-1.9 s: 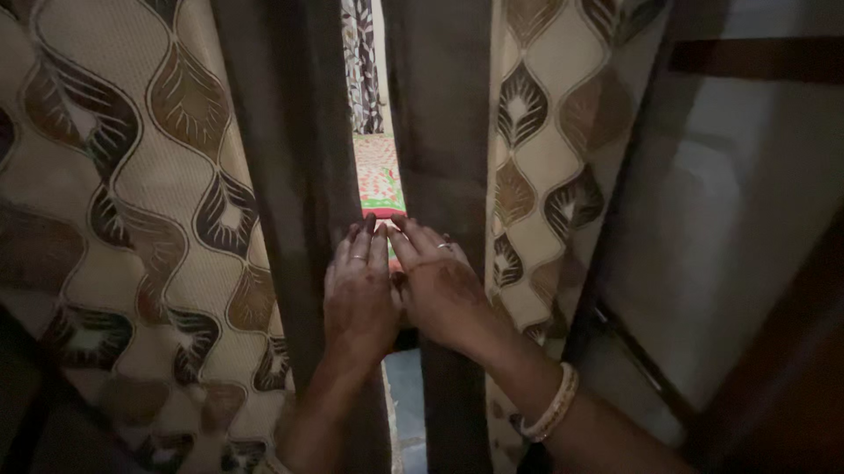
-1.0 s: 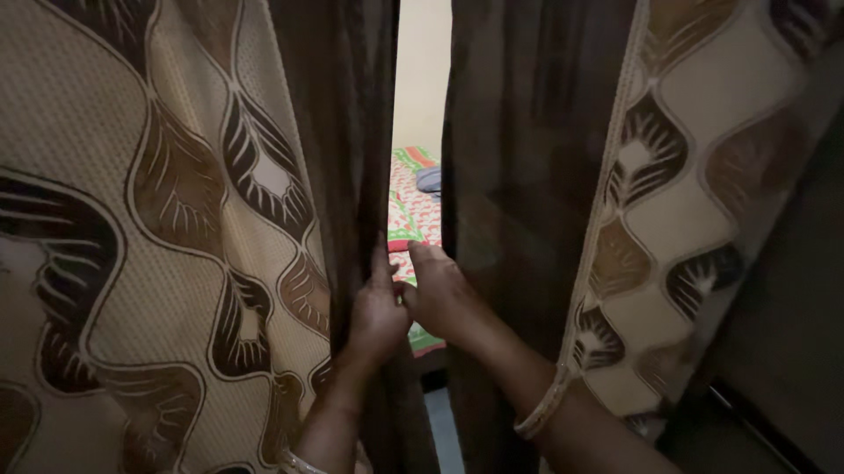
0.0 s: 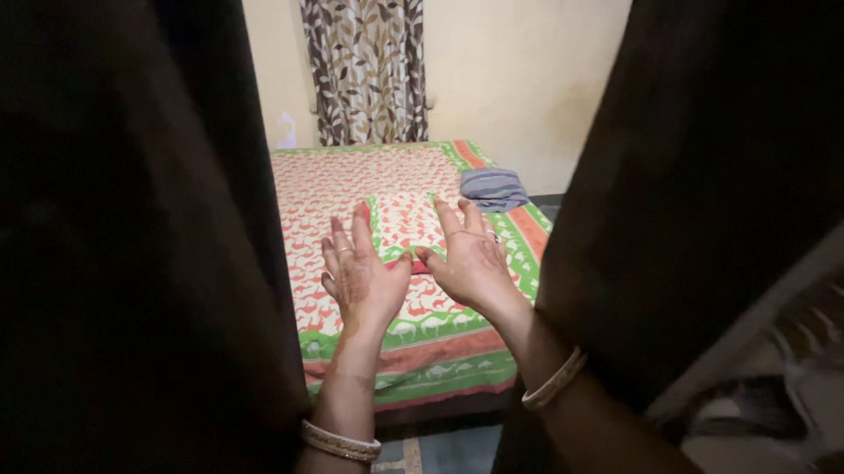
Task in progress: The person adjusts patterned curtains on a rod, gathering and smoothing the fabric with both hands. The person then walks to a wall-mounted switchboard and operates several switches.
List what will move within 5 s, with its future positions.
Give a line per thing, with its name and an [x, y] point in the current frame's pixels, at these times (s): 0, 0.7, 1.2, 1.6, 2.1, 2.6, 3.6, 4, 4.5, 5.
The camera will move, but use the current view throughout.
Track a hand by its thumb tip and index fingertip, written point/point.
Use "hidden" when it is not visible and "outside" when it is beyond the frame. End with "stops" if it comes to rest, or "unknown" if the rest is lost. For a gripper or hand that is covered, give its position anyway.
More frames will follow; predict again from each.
black and beige leaf-patterned curtain: [139, 244] [118, 272] hidden hidden hidden hidden [95, 13] [95, 13] [95, 13] outside
black and beige leaf-patterned curtain: [699, 237] [543, 242] [484, 272] hidden hidden hidden hidden hidden hidden hidden
left hand: [411, 256]/[357, 202] [344, 213]/[340, 186] [305, 193]/[299, 166] [277, 186]/[266, 163] [229, 159]/[212, 131] [155, 167]/[121, 126] outside outside outside outside
right hand: [420, 255]/[440, 198] [341, 208]/[344, 184] [301, 191]/[301, 166] [272, 182]/[266, 163] [230, 158]/[216, 140] [163, 161]/[137, 134] outside outside outside outside

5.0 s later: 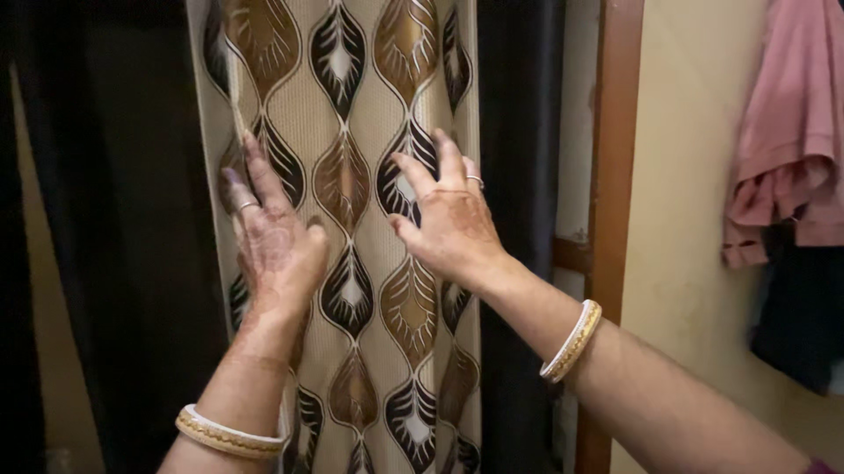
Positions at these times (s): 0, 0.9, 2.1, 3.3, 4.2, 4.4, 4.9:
black and beige leaf-patterned curtain: [330, 237] [394, 213] [287, 169] [348, 94] [504, 79] [535, 81] [575, 73]
left hand: [310, 216]/[234, 124] [418, 189]/[388, 108] [294, 123]/[242, 32] [270, 38]/outside [468, 38]/outside [485, 34]/outside [532, 36]/outside
right hand: [392, 221]/[397, 154] [439, 185]/[455, 131] [277, 102]/[274, 26] [372, 21]/outside outside outside outside

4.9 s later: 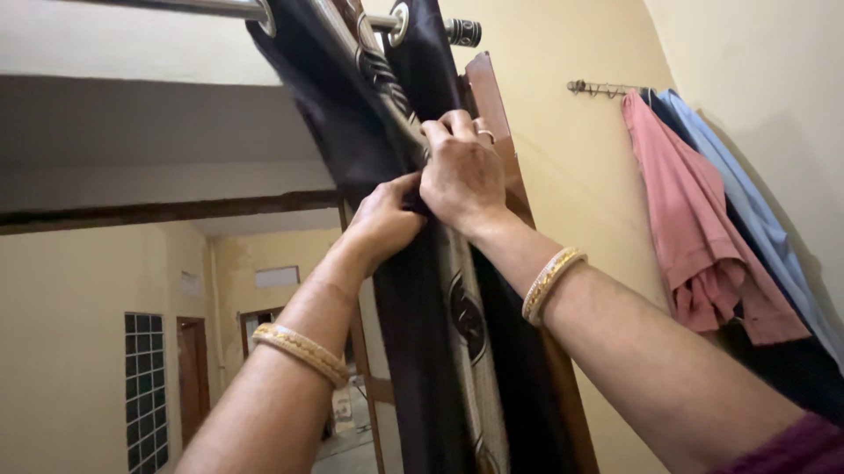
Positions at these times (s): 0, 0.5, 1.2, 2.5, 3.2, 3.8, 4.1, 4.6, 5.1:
black and beige leaf-patterned curtain: [448, 263] [402, 261] [461, 241] [509, 296] [654, 251] [766, 198] [759, 196] [710, 194] [674, 176]
left hand: [421, 219]/[425, 170] [394, 195]/[309, 120] [418, 153]/[399, 91] [480, 221]/[463, 194] [565, 137]/[532, 122] [634, 142]/[582, 89] [627, 132]/[567, 76] [600, 95]/[539, 42] [542, 88]/[527, 46]
right hand: [436, 154]/[424, 127] [431, 185]/[436, 124] [473, 166]/[466, 120] [479, 314]/[525, 206] [591, 244]/[602, 144] [681, 113]/[649, 75] [675, 98]/[645, 56] [638, 125]/[623, 71] [623, 124]/[609, 74]

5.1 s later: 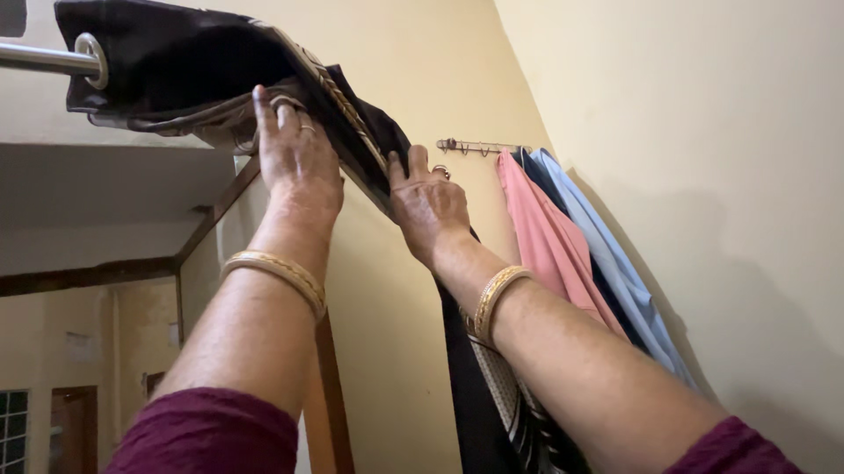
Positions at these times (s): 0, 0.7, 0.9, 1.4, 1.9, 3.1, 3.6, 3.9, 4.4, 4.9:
black and beige leaf-patterned curtain: [455, 283] [393, 316] [377, 358] [367, 450] outside hidden hidden hidden hidden hidden
left hand: [327, 164]/[305, 116] [344, 219]/[336, 207] [342, 238]/[333, 230] [353, 289]/[352, 260] [283, 332]/[282, 272] unknown
right hand: [422, 209]/[399, 152] [397, 325]/[389, 293] [391, 356]/[384, 279] [361, 360]/[345, 310] [312, 365]/[306, 287] unknown

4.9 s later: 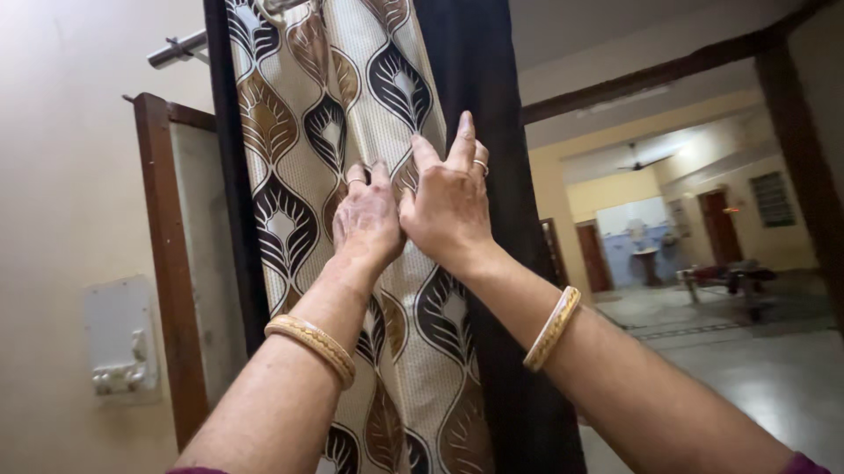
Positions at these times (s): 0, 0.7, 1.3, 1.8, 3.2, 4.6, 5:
black and beige leaf-patterned curtain: [389, 263] [351, 244] [310, 242] [258, 253] [263, 237] [203, 287] [161, 284]
left hand: [401, 201]/[378, 163] [269, 211]/[254, 163] [238, 214]/[219, 168] [195, 222]/[161, 175] [218, 200]/[156, 163] [145, 249]/[90, 185] [63, 197]/[38, 177]
right hand: [406, 190]/[422, 133] [381, 184]/[409, 135] [278, 168]/[300, 130] [207, 188]/[204, 143] [233, 157]/[219, 104] [125, 191]/[140, 146] [85, 179]/[132, 130]

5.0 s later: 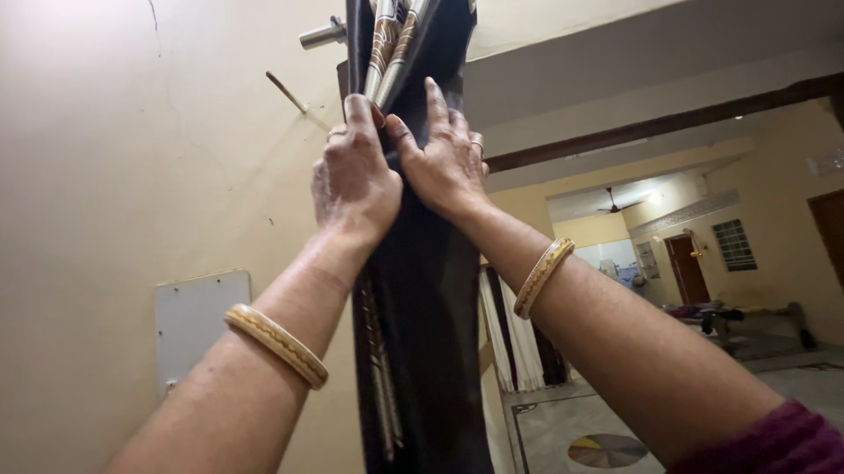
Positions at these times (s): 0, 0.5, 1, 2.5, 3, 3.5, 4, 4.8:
black and beige leaf-patterned curtain: [415, 257] [335, 242] [283, 236] [231, 209] [231, 219] [281, 259] [304, 348] [344, 411]
left hand: [381, 139]/[366, 112] [289, 81]/[294, 72] [258, 115]/[242, 34] [218, 74]/[197, 54] [232, 205]/[231, 184] [266, 260]/[275, 217] [272, 333]/[268, 288] outside/[80, 438]
right hand: [388, 126]/[436, 79] [357, 103]/[394, 79] [321, 81]/[344, 24] [265, 81]/[280, 31] [257, 157]/[274, 133] [267, 213]/[279, 200] [253, 283]/[274, 286] outside/[87, 426]

